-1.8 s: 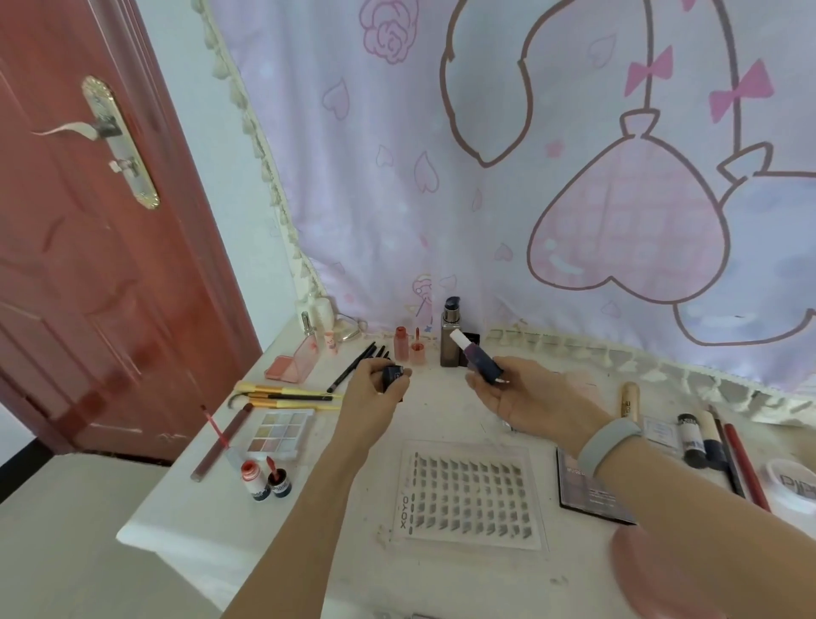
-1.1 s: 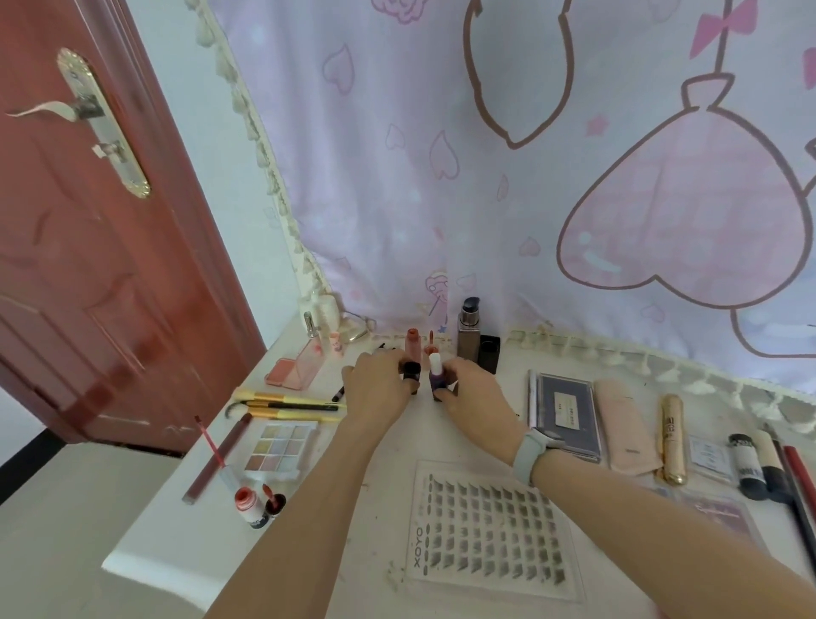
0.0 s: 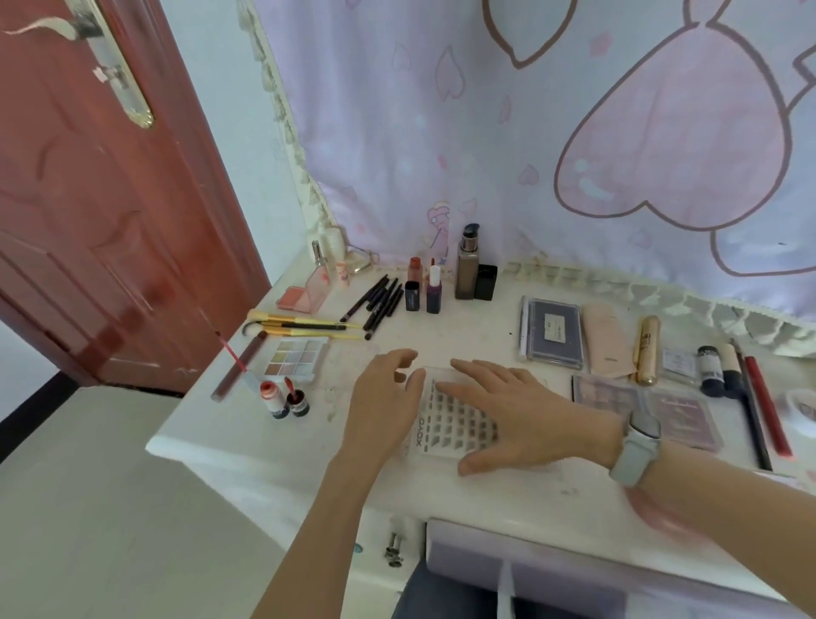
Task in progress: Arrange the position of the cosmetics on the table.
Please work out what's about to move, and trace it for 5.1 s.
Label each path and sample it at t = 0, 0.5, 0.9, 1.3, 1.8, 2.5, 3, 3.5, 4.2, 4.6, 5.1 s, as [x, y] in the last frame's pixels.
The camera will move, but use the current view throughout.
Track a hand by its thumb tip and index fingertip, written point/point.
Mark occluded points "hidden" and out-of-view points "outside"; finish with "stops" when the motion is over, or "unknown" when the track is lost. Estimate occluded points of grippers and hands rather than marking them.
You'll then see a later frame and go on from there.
clear false eyelash case: [456, 419] [456, 382] [435, 370] [453, 347] [444, 369] [438, 334] [458, 334] [493, 341] [470, 440] [452, 439] [454, 432]
left hand: [419, 366]/[418, 345] [420, 355]/[419, 325] [372, 317]/[402, 328] [476, 356]/[423, 302] [464, 374]/[410, 307] [441, 375]/[455, 310] [450, 371]/[473, 299] [464, 354]/[486, 330] [492, 503]/[446, 397] [451, 496]/[432, 397] [452, 486]/[434, 396]
right hand: [456, 465]/[435, 376] [431, 401]/[433, 343] [456, 346]/[452, 339] [473, 329]/[452, 323] [457, 364]/[431, 337] [436, 339]/[441, 287] [454, 330]/[461, 286] [492, 341]/[503, 305] [502, 460]/[486, 408] [489, 466]/[475, 434] [479, 455]/[482, 445]

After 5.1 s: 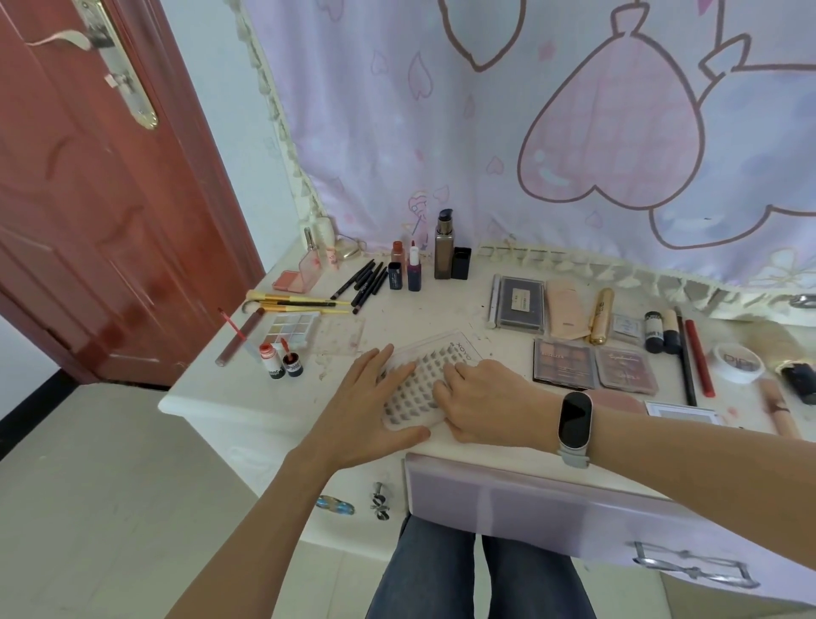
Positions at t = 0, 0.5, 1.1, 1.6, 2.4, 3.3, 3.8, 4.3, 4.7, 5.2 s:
clear false eyelash case: [428, 383] [431, 374] [441, 367] [420, 363] [423, 386] [403, 396] stops
slim white cosmetic tube: [493, 299] [493, 299] [493, 299] [493, 299] [493, 299] [493, 299] [493, 299] [493, 299] [480, 295] [470, 279]
white cap with thin applicator: [491, 323] [491, 323] hidden hidden hidden hidden hidden hidden hidden [519, 266]
left hand: [427, 428]/[412, 356] [431, 422]/[408, 351] [402, 391]/[377, 335] [391, 391]/[362, 356] [394, 412]/[370, 378] [374, 425]/[350, 389] [371, 414]/[351, 375] [414, 346]/[415, 323] [421, 342]/[424, 320] [443, 281]/[443, 252]
right hand: [450, 401]/[453, 395] [470, 389]/[462, 390] [461, 284]/[457, 288] [455, 254]/[447, 258] [483, 274]/[459, 271] [422, 345]/[420, 319] [465, 316]/[453, 298] [496, 340]/[506, 334] [486, 316]/[486, 309] [529, 265]/[514, 267]

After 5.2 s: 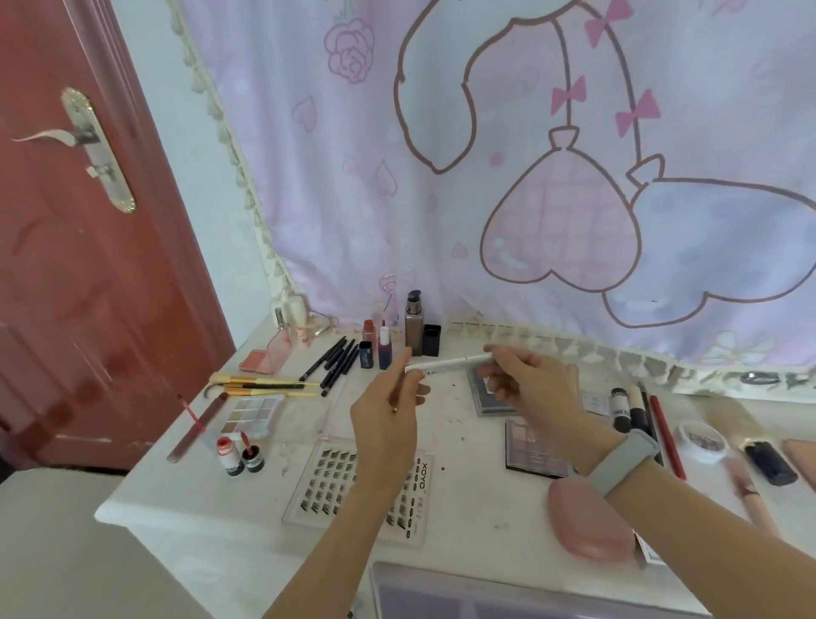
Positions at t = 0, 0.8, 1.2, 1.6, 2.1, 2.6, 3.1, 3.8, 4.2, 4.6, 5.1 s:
slim white cosmetic tube: [437, 365] [421, 394] [432, 409] [415, 402] [392, 355] [404, 351] stops
white cap with thin applicator: [481, 359] [466, 398] [458, 406] [454, 382] [499, 318] [431, 355] [423, 360] stops
grey mirrored powder compact: [491, 393] [491, 393] [491, 393] [491, 393] [491, 393] [491, 393] [491, 393] [482, 375] [488, 375] [513, 385] [532, 362]
left hand: [410, 369]/[408, 340] [388, 363]/[395, 418] [428, 403]/[424, 408] [413, 384]/[416, 422] [393, 350]/[399, 352] [407, 352]/[404, 354] [408, 357]/[401, 347] [410, 377]/[414, 363] [442, 386]/[442, 371] [496, 376]/[499, 367] [514, 330]/[519, 352]
right hand: [493, 350]/[480, 352] [463, 383]/[444, 371] [456, 398]/[441, 394] [462, 372]/[456, 371] [491, 333]/[494, 326] [426, 359]/[428, 348] [420, 362]/[423, 343] [461, 398]/[467, 368] [490, 351]/[488, 360] [523, 383]/[511, 371] [557, 364]/[545, 361]

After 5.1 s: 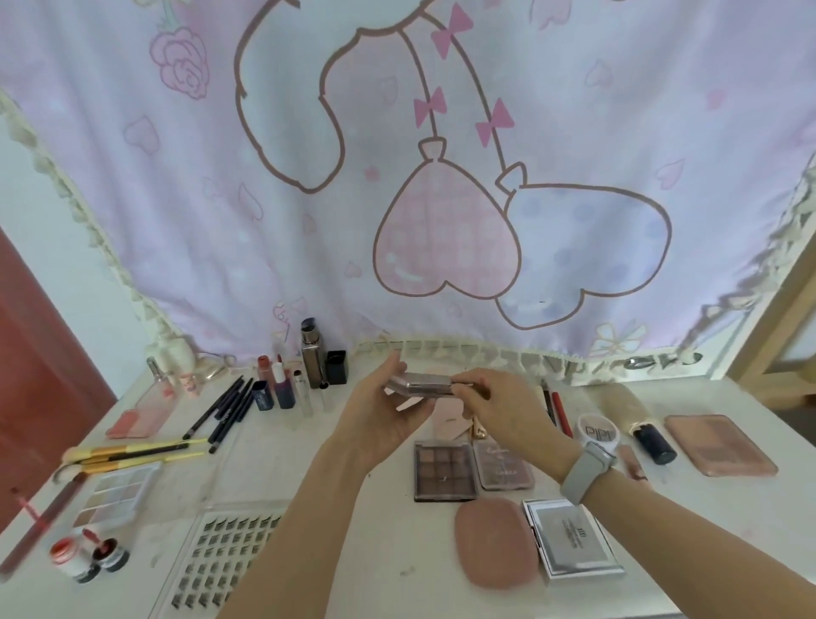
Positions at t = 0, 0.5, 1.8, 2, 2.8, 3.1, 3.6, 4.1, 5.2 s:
grey mirrored powder compact: [422, 385] [418, 364] [393, 373] [388, 365] [392, 372] stops
peach squeeze tube: [449, 417] [449, 417] [449, 417] [449, 417] [449, 417] [429, 385] [450, 422] [420, 425] [416, 419]
small peach tube cap: hidden hidden hidden hidden hidden hidden [411, 404] [380, 426] [346, 423]
left hand: [404, 352]/[418, 372] [418, 332]/[427, 357] [373, 366]/[381, 374] [382, 363]/[378, 371] [402, 411]/[388, 389] [401, 437]/[390, 427] [421, 401]/[427, 403] [381, 400]/[391, 421] [351, 412]/[353, 414]
right hand: [454, 380]/[445, 377] [434, 370]/[416, 360] [435, 355]/[445, 369] [427, 348]/[435, 363] [433, 390]/[451, 385] [437, 391]/[459, 381] [463, 391]/[447, 416] [430, 424]/[416, 401] [439, 403]/[439, 405]

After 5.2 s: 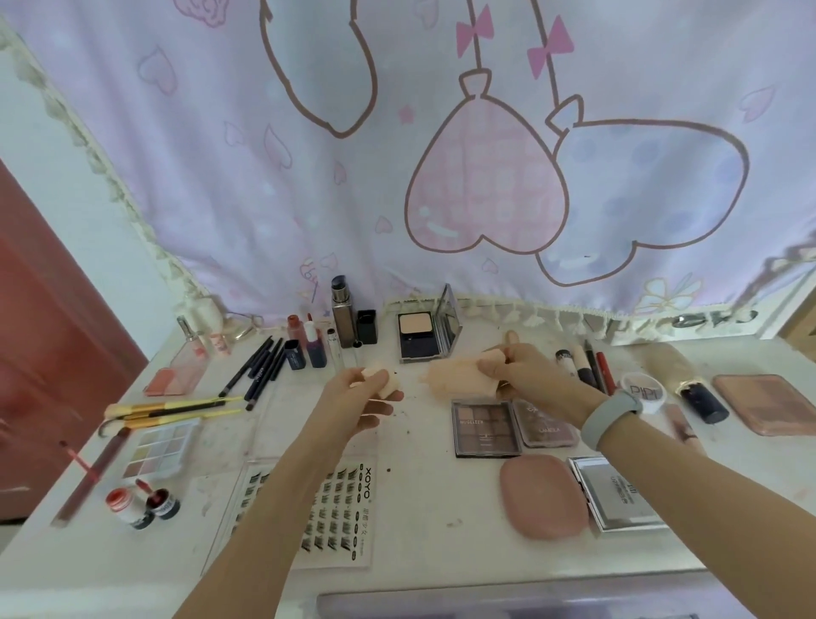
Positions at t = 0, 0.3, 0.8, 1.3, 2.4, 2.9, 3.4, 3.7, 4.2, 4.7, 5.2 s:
peach squeeze tube: [462, 376] [428, 374] [435, 374] [432, 375] [439, 377] stops
small peach tube cap: [381, 382] [403, 389] [412, 394] hidden [420, 391] hidden hidden hidden hidden [420, 390] [420, 390]
nine-shade eyeshadow palette with clear lid: [486, 429] [486, 429] [486, 429] [486, 429] [479, 427] [473, 383] [437, 393] [433, 400] [430, 428] [436, 429] [425, 431]
left hand: [387, 371]/[388, 374] [407, 387]/[400, 374] [419, 392]/[408, 380] [428, 402]/[415, 383] [421, 388]/[416, 370] [423, 371]/[434, 368] [438, 367]/[452, 373] [426, 373]/[440, 383] [425, 385]/[441, 405] [422, 409]/[404, 380] [429, 445]/[410, 393]
right hand: [476, 363]/[474, 365] [448, 364]/[450, 364] [461, 364]/[457, 352] [455, 386]/[448, 374] [468, 453]/[449, 387] [461, 411]/[466, 334] [450, 417]/[432, 376] [455, 422]/[427, 384] [474, 394]/[452, 371] [488, 387]/[483, 388] [473, 384]/[468, 389]

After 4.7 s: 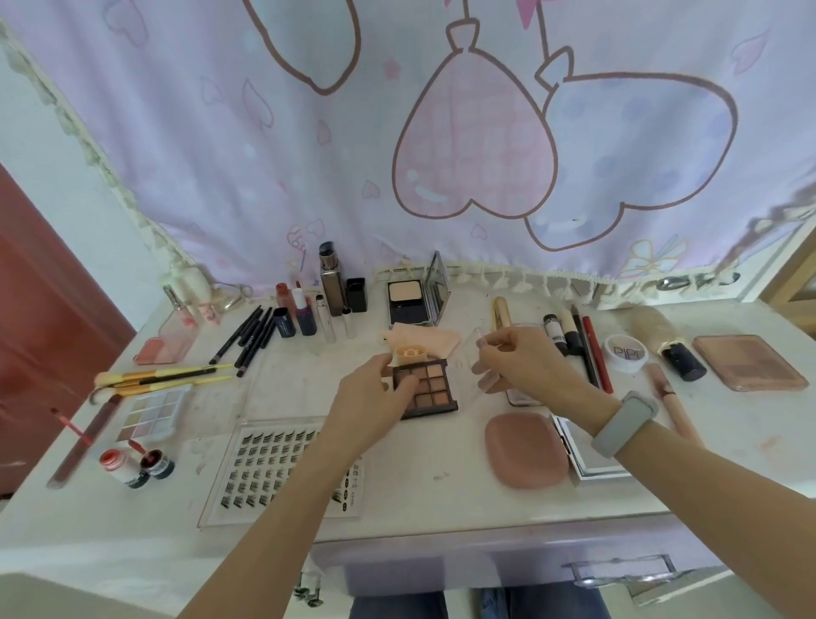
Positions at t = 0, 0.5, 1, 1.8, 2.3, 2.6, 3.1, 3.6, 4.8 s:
nine-shade eyeshadow palette with clear lid: [425, 388] [414, 390] [413, 390] [411, 401] stops
gold mascara tube: [502, 314] [502, 314] [501, 316] [482, 294] [469, 300] [454, 317] [459, 308] [461, 301] [494, 288]
gold mascara cap with wand: hidden hidden hidden [524, 272] [494, 286] [488, 309] [498, 297] [537, 272] [558, 260]
left hand: [412, 370]/[394, 344] [419, 406]/[400, 357] [418, 409]/[398, 357] [463, 303]/[453, 266] [478, 299]/[470, 317] [473, 320]/[462, 331] [478, 313]/[468, 308] [462, 274]/[470, 317] [479, 313]/[486, 309]
right hand: [476, 349]/[471, 349] [462, 346]/[456, 351] [492, 335]/[508, 307] [532, 237]/[517, 265] [502, 268]/[492, 272] [485, 268]/[477, 301] [499, 271]/[486, 287] [547, 272]/[538, 262] [577, 257]/[571, 264]

